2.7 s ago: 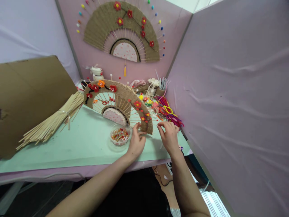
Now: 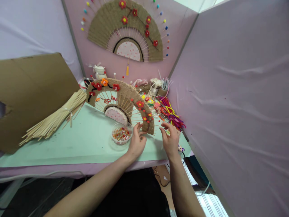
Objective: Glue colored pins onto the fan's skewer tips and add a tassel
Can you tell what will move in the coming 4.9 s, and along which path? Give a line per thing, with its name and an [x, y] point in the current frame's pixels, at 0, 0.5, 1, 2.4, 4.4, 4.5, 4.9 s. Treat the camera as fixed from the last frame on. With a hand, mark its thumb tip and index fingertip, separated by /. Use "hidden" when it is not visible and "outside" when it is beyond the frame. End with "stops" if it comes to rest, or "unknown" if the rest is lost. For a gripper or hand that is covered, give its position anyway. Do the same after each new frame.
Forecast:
left hand: [144, 138]/[141, 123] [144, 138]/[141, 123] [144, 138]/[141, 124] [118, 153]/[121, 149] [111, 140]/[112, 132] stops
right hand: [161, 127]/[162, 125] [161, 126]/[164, 123] [161, 126]/[164, 123] [138, 156]/[135, 161] unknown

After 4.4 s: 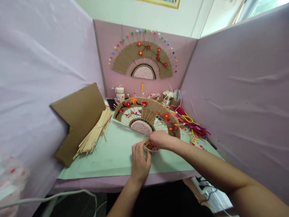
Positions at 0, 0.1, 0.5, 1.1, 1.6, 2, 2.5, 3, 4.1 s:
patterned hot glue gun: [195, 142] [195, 142] [195, 142] [195, 142] [195, 142] [195, 142] [195, 142] [198, 143] [198, 164]
small red bead pin: hidden hidden hidden hidden hidden [159, 141] [173, 154] [185, 155] [178, 153]
left hand: [146, 150]/[146, 142] [146, 150]/[147, 142] [147, 151]/[147, 142] [147, 151]/[147, 142] [148, 150]/[147, 141] [153, 151]/[154, 146] [172, 154]/[168, 154] [185, 154]/[180, 153] [177, 152]/[173, 151]

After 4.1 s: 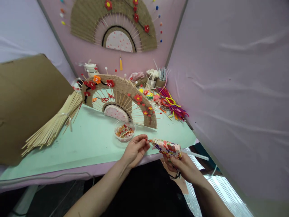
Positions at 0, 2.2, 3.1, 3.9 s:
patterned hot glue gun: [167, 149] hidden [161, 150] [161, 150]
small red bead pin: [148, 140] [141, 139] stops

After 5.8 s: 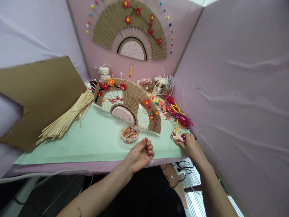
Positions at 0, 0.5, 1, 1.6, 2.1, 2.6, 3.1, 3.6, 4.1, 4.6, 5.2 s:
patterned hot glue gun: [178, 136] [190, 141] stops
small red bead pin: [146, 139] [153, 145] [155, 145] [158, 142] [167, 129] [165, 129] stops
left hand: [145, 138]/[146, 141] [153, 143]/[154, 145] [156, 142]/[156, 147] [154, 139]/[158, 146] [150, 136]/[157, 142] [150, 137]/[156, 143] [149, 137]/[156, 143] [151, 137]/[157, 142] [154, 136]/[146, 124] [155, 138]/[149, 127] [155, 138]/[150, 128]
right hand: [178, 141]/[181, 136] [156, 147]/[155, 141] [156, 147]/[156, 145] [160, 144]/[159, 143] [169, 130]/[167, 130] [167, 130]/[166, 130] stops

